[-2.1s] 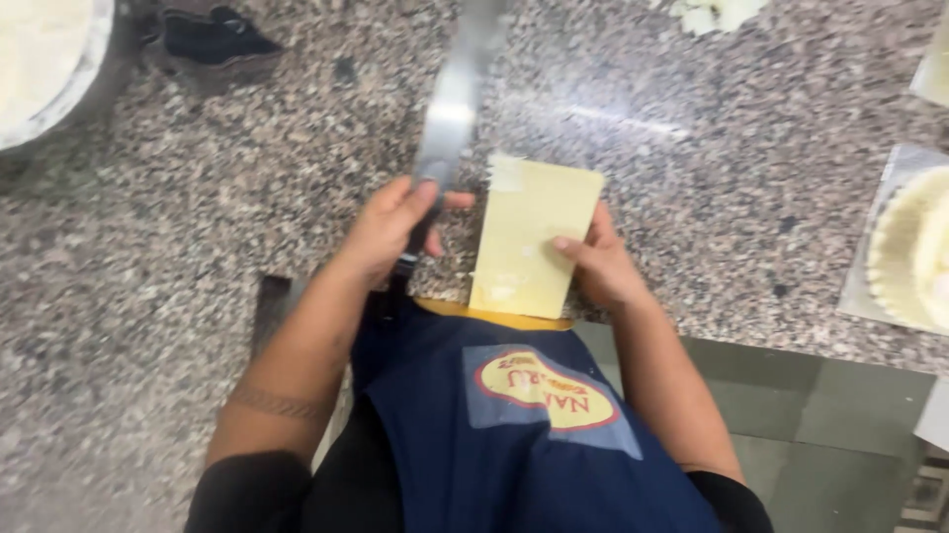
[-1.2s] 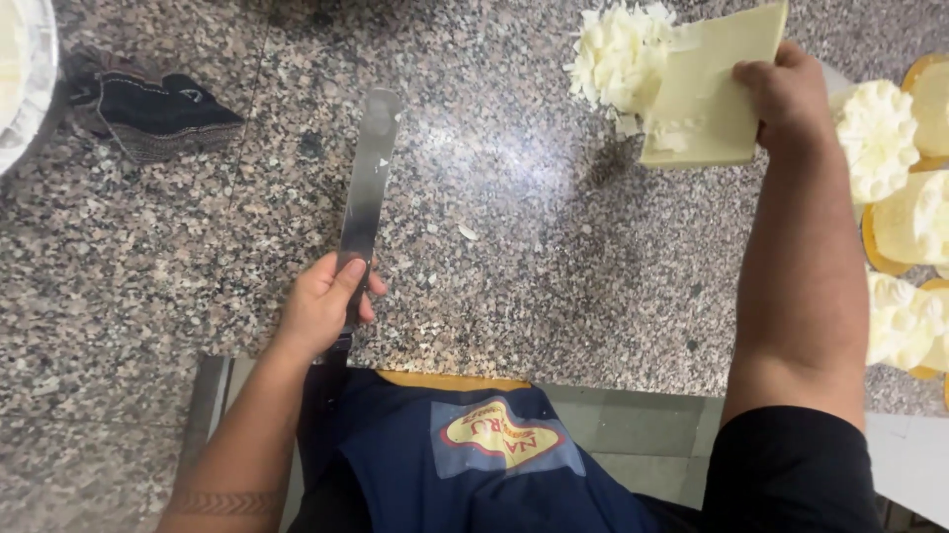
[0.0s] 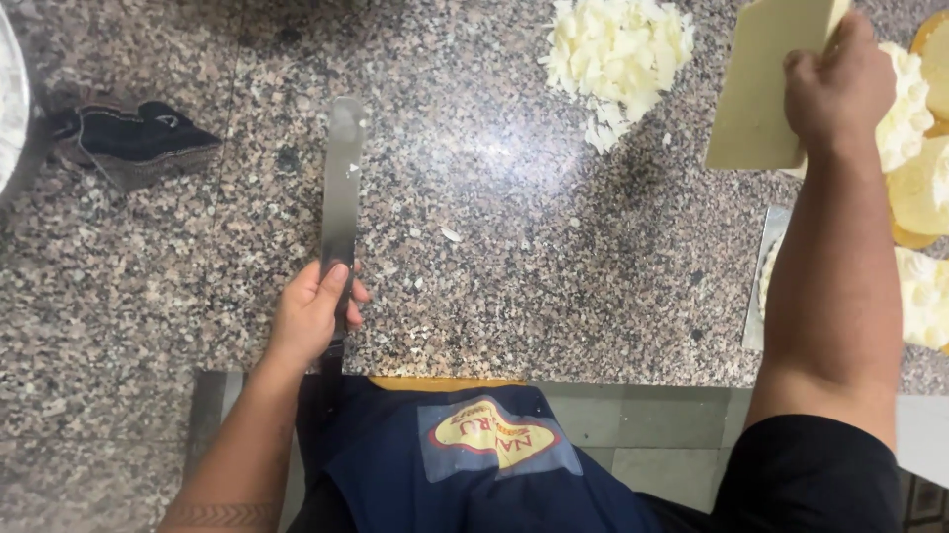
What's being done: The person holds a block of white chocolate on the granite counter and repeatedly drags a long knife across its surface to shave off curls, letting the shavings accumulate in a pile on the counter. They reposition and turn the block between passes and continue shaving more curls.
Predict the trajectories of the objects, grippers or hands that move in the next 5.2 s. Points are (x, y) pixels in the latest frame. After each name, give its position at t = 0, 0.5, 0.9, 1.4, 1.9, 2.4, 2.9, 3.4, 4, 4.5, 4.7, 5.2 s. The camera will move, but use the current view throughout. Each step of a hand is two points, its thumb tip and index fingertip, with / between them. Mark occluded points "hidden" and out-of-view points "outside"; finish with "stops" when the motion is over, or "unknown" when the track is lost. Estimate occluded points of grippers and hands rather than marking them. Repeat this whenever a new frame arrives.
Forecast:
white chocolate block: (771, 83) (727, 146) (777, 192) (701, 311) (706, 321) (679, 337) (669, 342) (664, 337) (665, 273) (686, 139) (715, 158) (698, 171)
long palette knife with black handle: (340, 237) (330, 240) (334, 263) (342, 322) (429, 197) (544, 247) (576, 138) (525, 141) (531, 141) (413, 202) (368, 220) (550, 291)
left hand: (338, 269)/(354, 276) (335, 264)/(351, 266) (321, 269)/(347, 262) (327, 325)/(344, 312) (412, 199)/(439, 189) (540, 249)/(566, 240) (565, 145)/(577, 139) (531, 145)/(544, 136) (510, 154)/(517, 137) (394, 230)/(396, 205) (352, 253)/(353, 230) (520, 322)/(545, 294)
right hand: (802, 64)/(829, 44) (751, 127)/(787, 97) (816, 195)/(841, 160) (736, 319)/(714, 289) (740, 333)/(733, 290) (708, 335)/(697, 296) (697, 334)/(689, 299) (693, 334)/(685, 300) (694, 269)/(697, 240) (705, 116)/(746, 84) (742, 139)/(782, 111) (725, 181)/(752, 158)

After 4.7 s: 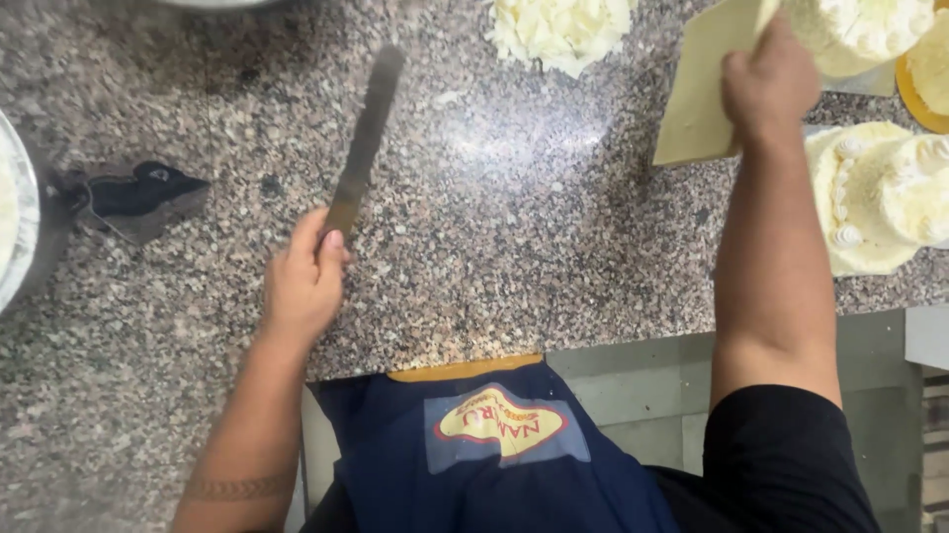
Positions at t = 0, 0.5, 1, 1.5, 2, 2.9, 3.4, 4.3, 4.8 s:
white chocolate block: (712, 81) (684, 101) (644, 123) (667, 109) (763, 164) (571, 220) (485, 260) (486, 276) (480, 270)
long palette knife with black handle: (347, 200) (541, 246) (433, 206) (403, 196) (471, 213) (383, 194) (365, 209) (389, 215) (423, 236)
left hand: (335, 234)/(334, 212) (514, 281)/(537, 250) (426, 255)/(426, 212) (400, 244)/(394, 203) (451, 218)/(467, 213) (373, 215)/(371, 202) (356, 232)/(351, 217) (398, 236)/(395, 206) (423, 267)/(430, 251)
right hand: (738, 54)/(780, 14) (715, 101)/(744, 71) (670, 111)/(688, 68) (700, 101)/(717, 65) (818, 169)/(823, 146) (578, 213)/(549, 170) (457, 282)/(442, 297) (471, 262)/(448, 238) (504, 210)/(492, 185)

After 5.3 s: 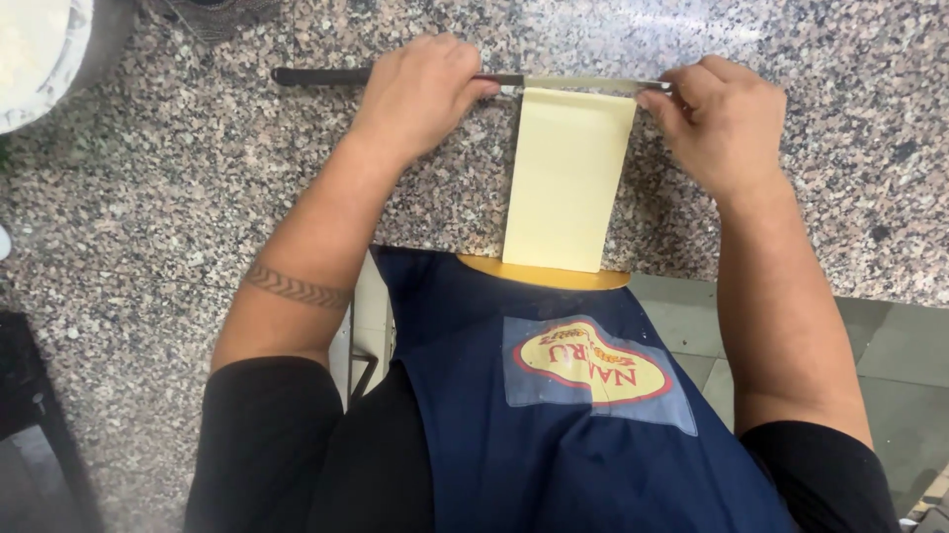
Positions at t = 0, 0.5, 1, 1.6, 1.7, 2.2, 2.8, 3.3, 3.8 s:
long palette knife with black handle: (482, 78) (484, 87) (475, 147) (485, 129) (482, 179) (477, 138) (462, 151) (436, 86) (459, 230)
left hand: (495, 86)/(464, 75) (512, 97)/(469, 86) (504, 151)/(457, 154) (522, 124)/(476, 133) (516, 171)/(471, 181) (510, 135)/(465, 144) (490, 147)/(447, 154) (489, 93)/(435, 94) (490, 232)/(448, 228)
right hand: (650, 99)/(673, 91) (641, 105)/(676, 112) (615, 156)/(648, 178) (615, 154)/(641, 179) (613, 202)/(640, 225) (602, 166)/(630, 194) (585, 157)/(622, 187) (588, 106)/(629, 137) (593, 235)/(634, 245)

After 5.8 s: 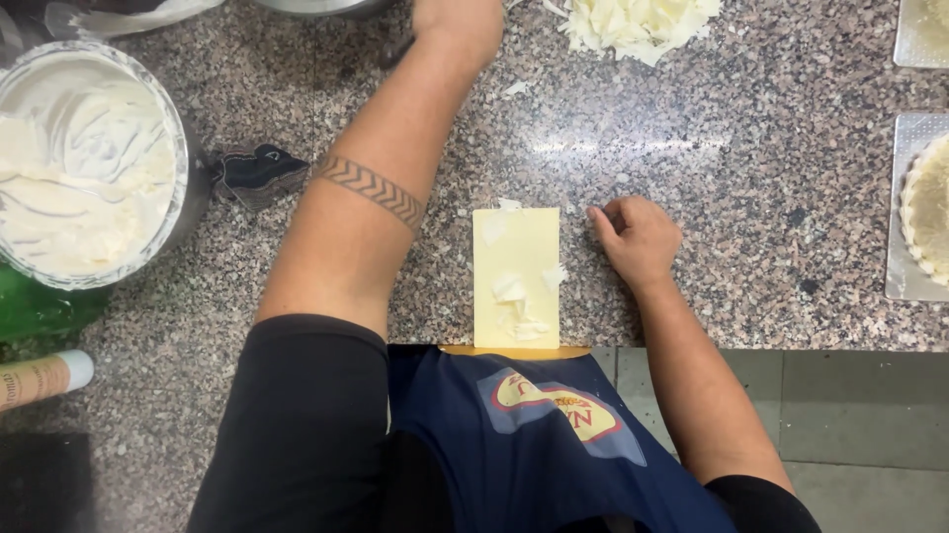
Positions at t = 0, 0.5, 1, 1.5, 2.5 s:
long palette knife with black handle: (452, 12) (455, 10) (459, 36) (394, 173) (394, 192)
left hand: (482, 24)/(480, 18) (489, 9)/(487, 6) (482, 30)/(473, 33) (406, 186)/(402, 217) (405, 202)/(401, 230)
right hand: (593, 211)/(610, 218) (598, 204)/(612, 214) (603, 201)/(617, 217) (614, 212)/(621, 207) (615, 217)/(613, 213)

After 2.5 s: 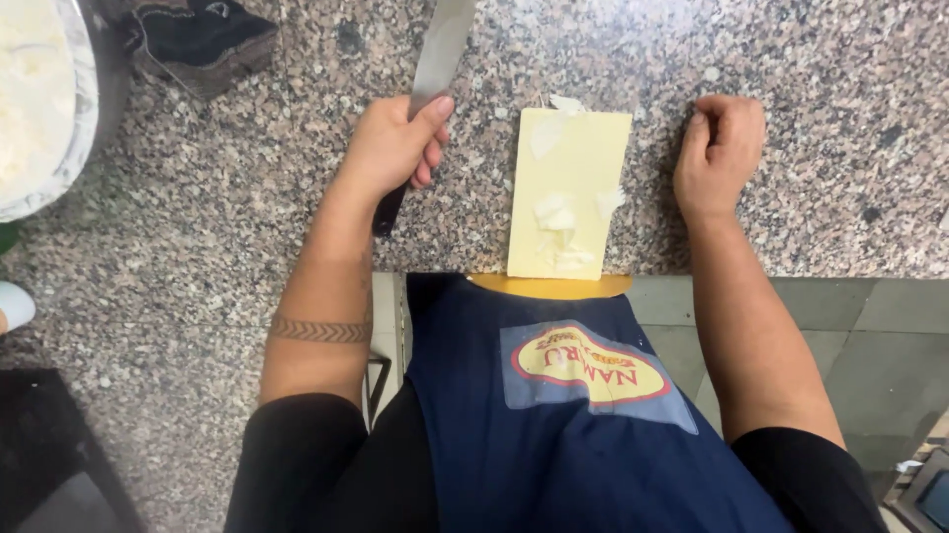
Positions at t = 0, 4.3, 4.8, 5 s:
right hand: (701, 115)/(702, 110) (801, 259)/(820, 248) (888, 323)/(931, 300) outside

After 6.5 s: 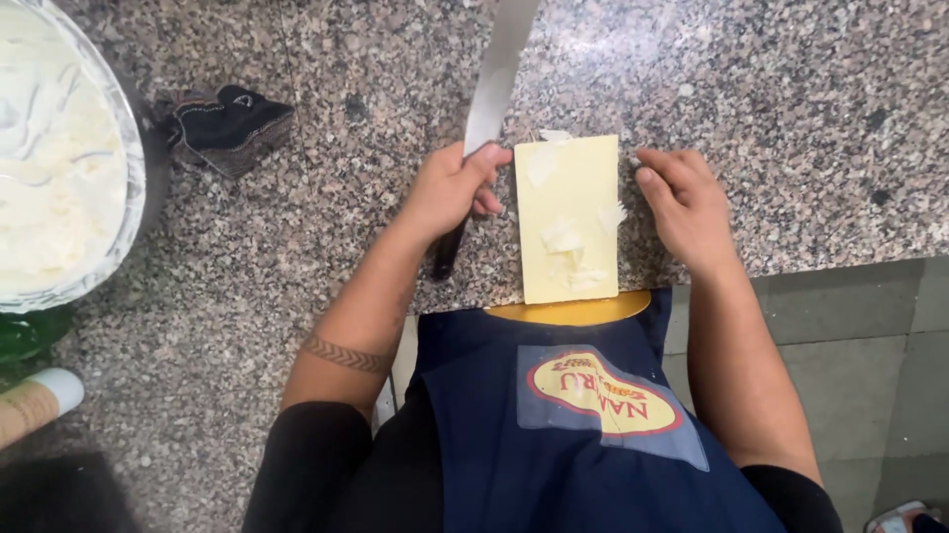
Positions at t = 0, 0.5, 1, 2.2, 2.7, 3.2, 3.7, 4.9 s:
white chocolate block: (568, 219) (561, 209) (553, 221) hidden hidden outside (913, 11) (782, 151)
long palette knife with black handle: (483, 126) (483, 129) (443, 128) (412, 104) (408, 104) (402, 97) (416, 98) (391, 61)
left hand: (491, 148)/(503, 164) (490, 156)/(503, 167) (455, 158)/(480, 168) (426, 159)/(450, 182) (419, 155)/(443, 176) (420, 157)/(443, 178) (421, 141)/(430, 128) (399, 92)/(389, 103)
right hand: (644, 174)/(643, 154) (615, 163)/(611, 137) (585, 164)/(584, 159) unknown

